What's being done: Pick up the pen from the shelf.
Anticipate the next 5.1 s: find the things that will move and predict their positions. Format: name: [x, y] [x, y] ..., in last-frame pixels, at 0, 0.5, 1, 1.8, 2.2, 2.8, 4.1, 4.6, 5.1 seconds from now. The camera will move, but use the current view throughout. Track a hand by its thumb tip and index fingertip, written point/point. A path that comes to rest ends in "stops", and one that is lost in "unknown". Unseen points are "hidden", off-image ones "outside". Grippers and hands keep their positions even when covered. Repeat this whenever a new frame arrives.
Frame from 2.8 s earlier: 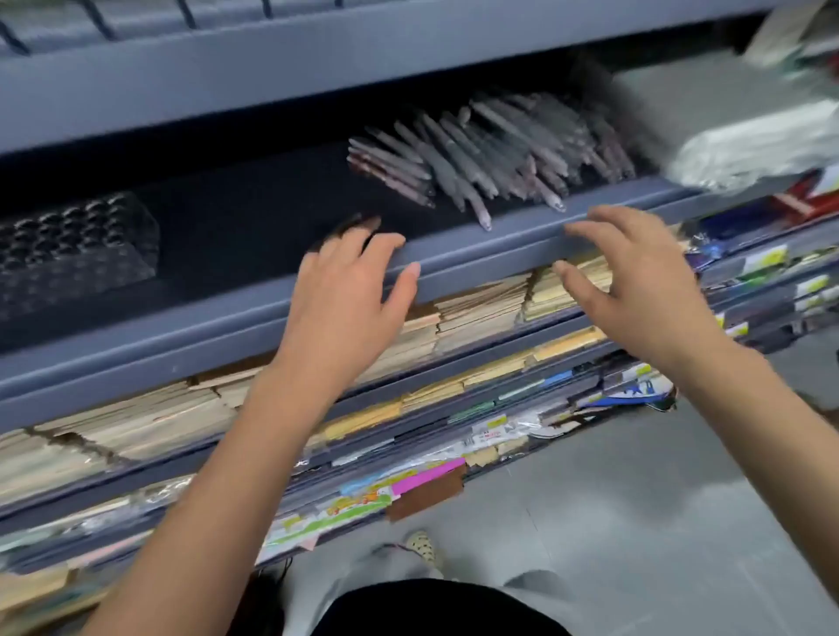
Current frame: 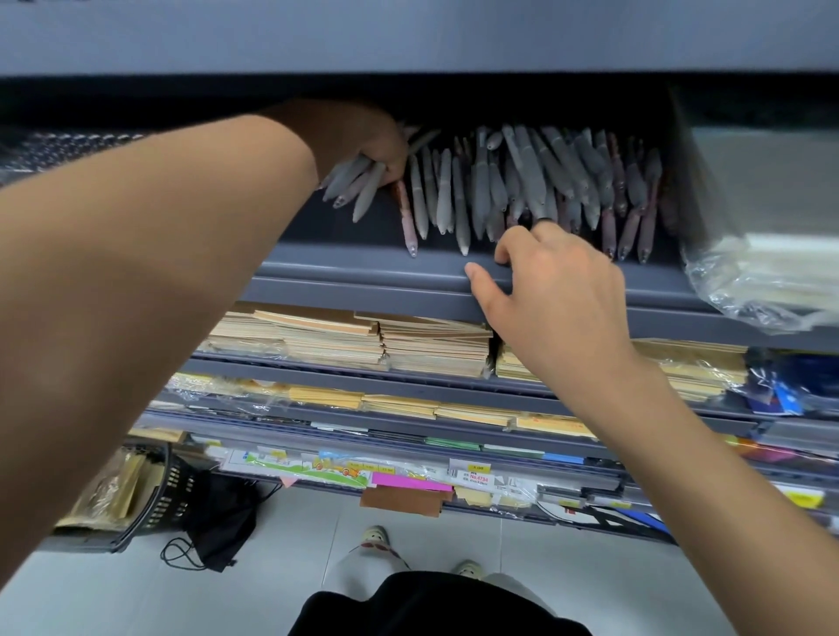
bunch of grey and pink pens: hidden hidden [255, 172] [279, 179] [278, 183] [278, 183] [276, 190] [270, 186] [258, 187]
right hand: [473, 256]/[504, 250] [370, 234]/[402, 230] [395, 196]/[417, 177] [364, 189]/[353, 157] [361, 167]/[333, 137] [354, 152]/[332, 139] [342, 138]/[311, 127] [342, 138]/[311, 126] [322, 130]/[301, 134]

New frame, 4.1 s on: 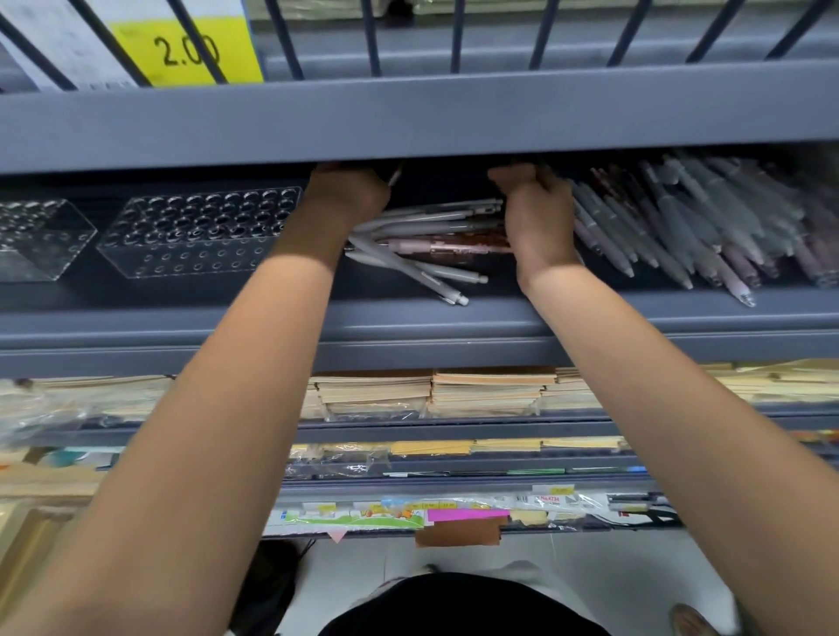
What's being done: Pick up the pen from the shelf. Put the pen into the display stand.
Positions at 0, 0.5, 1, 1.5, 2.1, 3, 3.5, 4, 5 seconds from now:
bunch of grey and pink pens: [426, 239] [427, 236] [422, 239] [422, 237] [425, 237] [430, 216] [438, 211] [248, 349] outside
light grey pen: hidden hidden hidden [554, 232] [548, 227] [540, 222] [556, 216] [457, 294] outside
left hand: [375, 165]/[359, 176] [383, 179]/[387, 183] [369, 181]/[371, 206] [367, 182]/[371, 204] [425, 297]/[437, 186] [423, 249]/[423, 219] [439, 243]/[429, 210] [299, 380]/[284, 332] outside
right hand: [510, 181]/[486, 173] [510, 181]/[485, 172] [496, 175]/[474, 181] [441, 311]/[457, 282] [487, 269]/[491, 257] [570, 239]/[582, 244] [547, 247]/[556, 267] [457, 348]/[439, 324] outside

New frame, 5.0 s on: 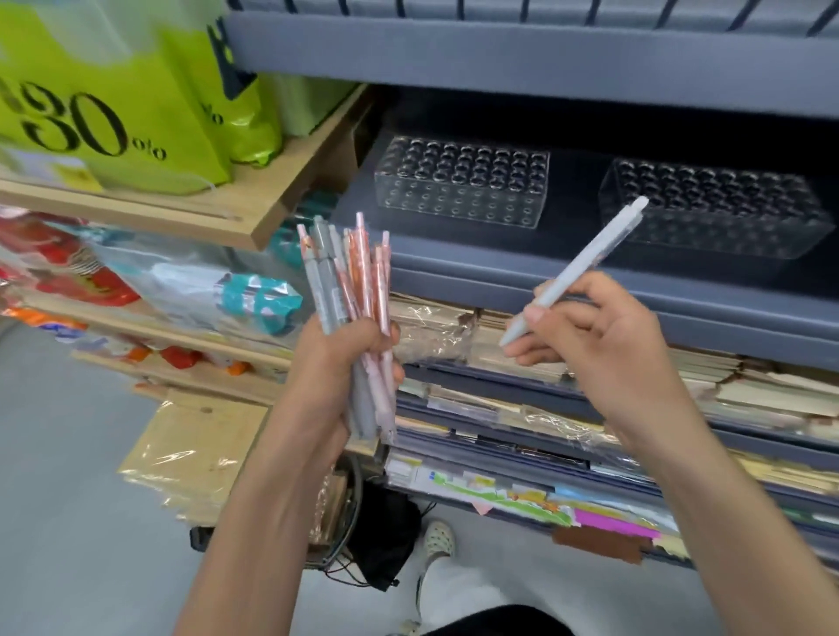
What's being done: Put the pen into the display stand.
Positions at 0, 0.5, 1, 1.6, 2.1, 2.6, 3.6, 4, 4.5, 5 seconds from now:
bunch of grey and pink pens: [357, 321] [314, 253] [299, 230] [294, 221] [298, 224] [332, 231] [383, 235] [377, 233] [353, 240] [392, 235]
light grey pen: [574, 271] [522, 152] [433, 105] [400, 115] [398, 122] stops
pink pen: hidden hidden hidden hidden [334, 213] [389, 212] [639, 152] [627, 161] [628, 147] [628, 147]
pink pen: hidden hidden hidden hidden hidden hidden [426, 204] [425, 207] [406, 217] [453, 227]
left hand: [391, 344]/[389, 318] [349, 259]/[352, 245] [326, 242]/[342, 240] [318, 228]/[335, 226] [324, 230]/[337, 228] [365, 238]/[365, 222] [420, 246]/[415, 238] [413, 249]/[407, 237] [395, 249]/[386, 238] [437, 256]/[432, 239]
right hand: [532, 309]/[535, 299] [486, 178]/[480, 173] [435, 114]/[410, 123] [390, 105]/[402, 108] [374, 90]/[391, 130] [400, 166]/[401, 180] [674, 134]/[657, 137] [638, 131]/[643, 135] [526, 153]/[526, 177] [461, 206]/[470, 214]

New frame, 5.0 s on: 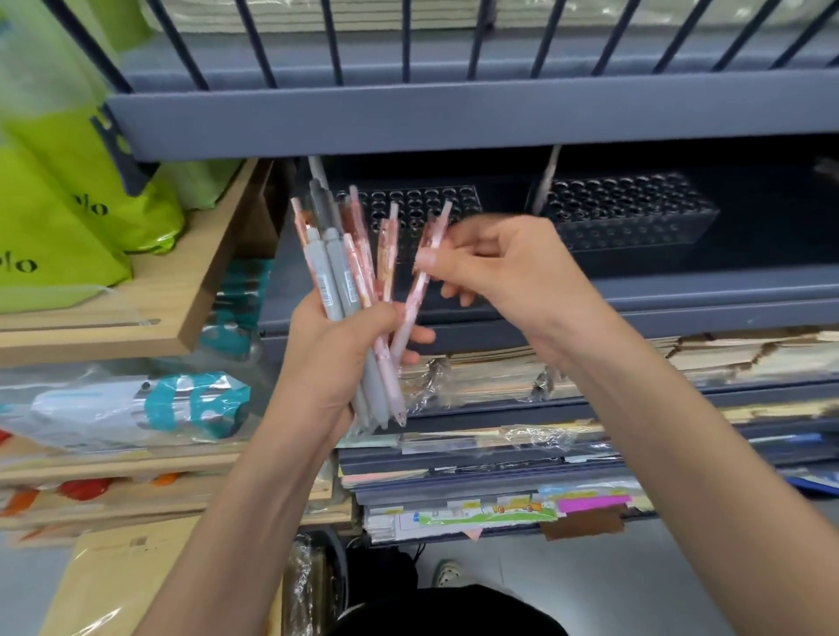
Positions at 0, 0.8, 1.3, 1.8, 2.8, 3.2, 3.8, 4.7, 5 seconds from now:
bunch of grey and pink pens: [351, 302] [396, 293] [389, 283] [394, 283] [415, 284] [412, 295] [389, 294] [418, 272] [410, 278]
pink pen: [419, 282] [566, 175] [561, 184] [557, 177] [557, 177] hidden hidden hidden hidden
pink pen: hidden [426, 258] [423, 256] [433, 255] [617, 167] [566, 178] [559, 182] stops
pink pen: hidden hidden hidden hidden [435, 243] [440, 253] [440, 257] [609, 180] [578, 190]
pale white pen: hidden hidden hidden hidden hidden hidden [409, 241] [439, 219] [430, 223]
left hand: [405, 313]/[396, 296] [440, 295]/[426, 292] [433, 282]/[419, 275] [442, 280]/[428, 276] [453, 273]/[437, 281] [447, 290]/[440, 294] [437, 285]/[430, 278] [454, 256]/[464, 271] [447, 259]/[441, 265]
right hand: [421, 258]/[430, 263] [585, 143]/[580, 135] [563, 147]/[558, 156] [543, 236]/[562, 187] [697, 134]/[683, 133] [591, 131]/[578, 139] [591, 144]/[587, 158] [671, 137]/[646, 153] [618, 155]/[597, 177]

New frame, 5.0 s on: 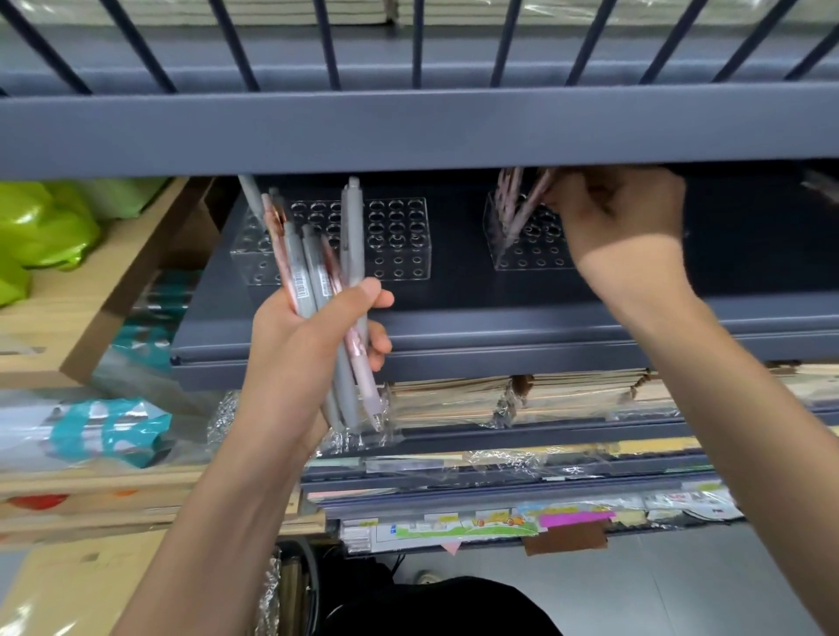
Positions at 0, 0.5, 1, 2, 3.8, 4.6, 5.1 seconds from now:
bunch of grey and pink pens: [330, 304] [308, 319] [266, 333] [163, 357] [124, 379] [129, 376] [117, 393]
pink pen: [528, 207] [515, 213] [509, 221] [522, 203] stops
pale white pen: [355, 243] [348, 253] [309, 270] [251, 298] [199, 204] [199, 204] hidden
pale white pen: hidden hidden hidden [233, 270] [213, 297] [294, 188] [269, 196]
pink pen: hidden hidden [287, 362] [197, 375] [160, 403] [163, 389] [162, 415]
left hand: [373, 285]/[369, 289] [355, 294]/[350, 302] [314, 313]/[305, 310] [210, 333]/[223, 323] [164, 356]/[173, 342] [172, 344]/[155, 351] [174, 362]/[165, 368]
right hand: [570, 170]/[551, 193] [527, 164]/[521, 176] [514, 198]/[533, 190] [240, 242]/[242, 253] [169, 174]/[186, 213] [324, 161]/[301, 154] unknown

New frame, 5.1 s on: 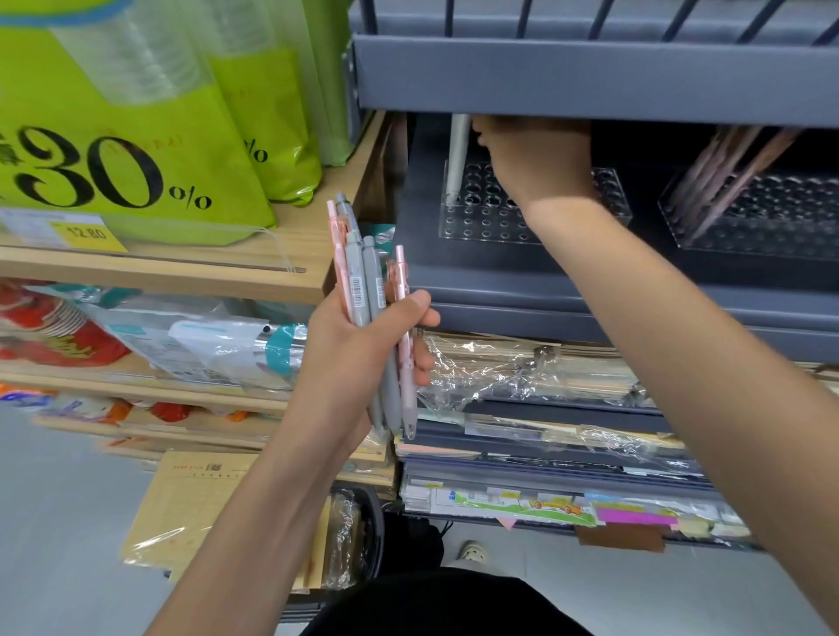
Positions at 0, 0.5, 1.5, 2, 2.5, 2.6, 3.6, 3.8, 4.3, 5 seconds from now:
bunch of grey and pink pens: [372, 315] [365, 318] [531, 284] [596, 256] [600, 254] [604, 255] [490, 274] [444, 280] [377, 296] [361, 321]
pale white pen: [481, 155] [457, 160] [457, 160] [457, 160] [457, 160] [457, 160] [457, 160] [457, 160] [457, 160] hidden
pink pen: [405, 338] [403, 341] [635, 245] [688, 199] [730, 163] [736, 163] hidden hidden hidden hidden
dark grey pen: hidden hidden [546, 304] [609, 282] [619, 282] [624, 283] [519, 299] [510, 245] [496, 166] [455, 167]
left hand: [422, 294]/[408, 299] [431, 302]/[419, 306] [601, 289]/[562, 294] [638, 224]/[609, 264] [637, 239]/[637, 276] [636, 236]/[649, 278] [529, 270]/[519, 260] [477, 280]/[472, 273] [410, 275]/[407, 278] [388, 297]/[394, 299]

